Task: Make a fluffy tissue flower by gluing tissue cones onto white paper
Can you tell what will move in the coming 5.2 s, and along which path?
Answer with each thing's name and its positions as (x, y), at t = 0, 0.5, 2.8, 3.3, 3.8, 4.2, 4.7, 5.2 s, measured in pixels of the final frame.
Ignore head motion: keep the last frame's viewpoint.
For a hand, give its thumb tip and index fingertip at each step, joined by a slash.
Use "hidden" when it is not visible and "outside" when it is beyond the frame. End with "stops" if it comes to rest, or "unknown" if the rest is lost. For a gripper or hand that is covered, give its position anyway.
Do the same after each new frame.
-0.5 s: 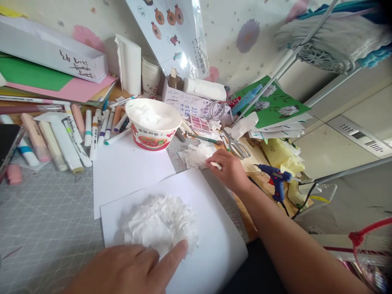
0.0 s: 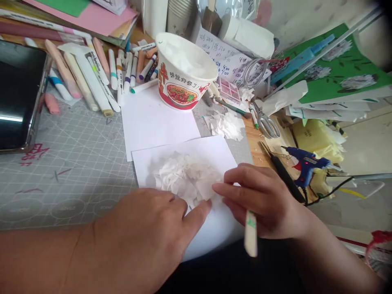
pointed wooden craft stick: (251, 222) (306, 181) (244, 120) (234, 214) (242, 204) (251, 194) (260, 174) (301, 162)
small white tissue square: hidden hidden (230, 125) (201, 182) (206, 187) (203, 191) (207, 192) (212, 189)
right hand: (231, 203)/(217, 194) (262, 187)/(241, 195) (239, 121)/(237, 123) (219, 201)/(215, 206) unknown

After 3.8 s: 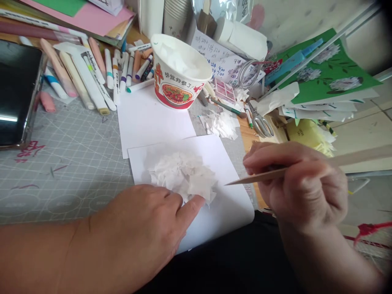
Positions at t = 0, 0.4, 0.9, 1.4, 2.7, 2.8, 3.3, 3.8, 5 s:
pointed wooden craft stick: (233, 198) (239, 187) (248, 169) (285, 156) (263, 193) (270, 195) (247, 188) (242, 185) (232, 167)
small white tissue square: (201, 184) (197, 187) (201, 188) (205, 185) (203, 189) (203, 189) (200, 191) (201, 197) (203, 199)
left hand: (166, 221)/(196, 204) (170, 220)/(199, 201) (171, 217)/(181, 223) (179, 204)/(182, 213) (174, 201)/(188, 200) (175, 200)/(188, 199) (174, 206)/(176, 218) (172, 204)/(173, 216) (174, 202)/(197, 186)

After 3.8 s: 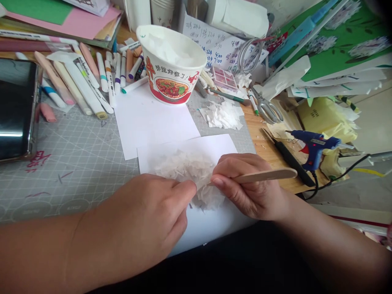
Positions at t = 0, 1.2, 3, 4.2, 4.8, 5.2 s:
pointed wooden craft stick: (248, 177) (236, 159) (285, 110) hidden outside (239, 288)
small white tissue square: hidden hidden hidden (203, 214) (205, 209) (207, 206)
left hand: (178, 202)/(179, 214) (179, 199)/(202, 182) (171, 235)/(188, 250) (186, 208)/(193, 209) (190, 201)/(190, 212) (190, 203)/(194, 207)
right hand: (212, 179)/(220, 190) (209, 180)/(212, 179) (248, 117)/(245, 120) (250, 237)/(225, 219) (222, 253)/(220, 261) (221, 242)/(210, 239)

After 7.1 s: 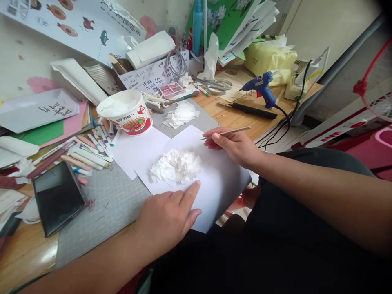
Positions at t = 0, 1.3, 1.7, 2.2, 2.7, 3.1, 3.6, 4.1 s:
pointed wooden craft stick: (225, 133) (221, 132) (219, 130) (220, 131) (221, 132) (227, 127) (266, 161) (256, 136)
white paper sheet with tissue flower: (193, 176) (193, 176) (193, 176) (193, 176) (193, 176) (193, 176) (201, 182) (202, 186)
left hand: (197, 206)/(198, 184) (200, 201)/(202, 202) (220, 212)/(215, 209) (226, 202)/(229, 213) (207, 233)/(209, 232) (141, 261)/(128, 287) (192, 212)/(201, 214) (187, 227)/(203, 225)
right hand: (211, 135)/(205, 139) (209, 132)/(205, 141) (207, 133)/(204, 141) (208, 133)/(204, 142) (207, 133)/(206, 146) (214, 125)/(204, 134) (248, 160)/(239, 157) (234, 145)/(227, 140)

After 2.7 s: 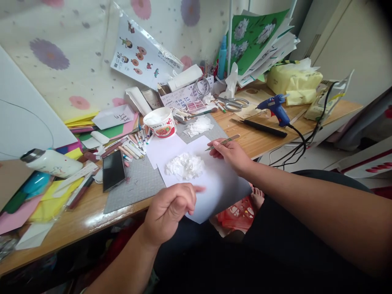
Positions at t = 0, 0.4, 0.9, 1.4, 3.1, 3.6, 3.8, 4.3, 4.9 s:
pointed wooden craft stick: (223, 143) (228, 139) (262, 175) (252, 150) (270, 126) (288, 111) (275, 121) (225, 159) (223, 165)
white paper sheet with tissue flower: (202, 176) (202, 176) (204, 184) (203, 186) (197, 165) stops
blue hot glue gun: (274, 105) (274, 105) (274, 105) (274, 105) (274, 105) (274, 103) (261, 116) (211, 167) (208, 168)
left hand: (184, 199)/(192, 210) (148, 225)/(138, 239) (189, 200)/(198, 208) (181, 207)/(196, 214) (224, 219)/(230, 223) unknown
right hand: (212, 142)/(210, 153) (215, 136)/(211, 143) (245, 170)/(240, 168) (233, 155)/(229, 150) (256, 125)/(252, 124) (272, 104)/(280, 107) unknown

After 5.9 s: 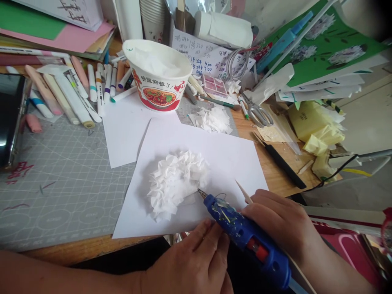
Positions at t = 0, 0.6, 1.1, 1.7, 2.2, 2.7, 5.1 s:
pointed wooden craft stick: (276, 243) (275, 242) (282, 240) (278, 239) (275, 233) (283, 233) (291, 236)
blue hot glue gun: (245, 235) (245, 239) (249, 233) (247, 237) (244, 227) (246, 217) (251, 221)
right hand: (246, 221)/(247, 230) (244, 228)/(242, 233) (245, 226)/(248, 227) (242, 234)/(250, 239) (242, 223)/(248, 226) (244, 220)/(245, 214) (245, 226)/(248, 220)

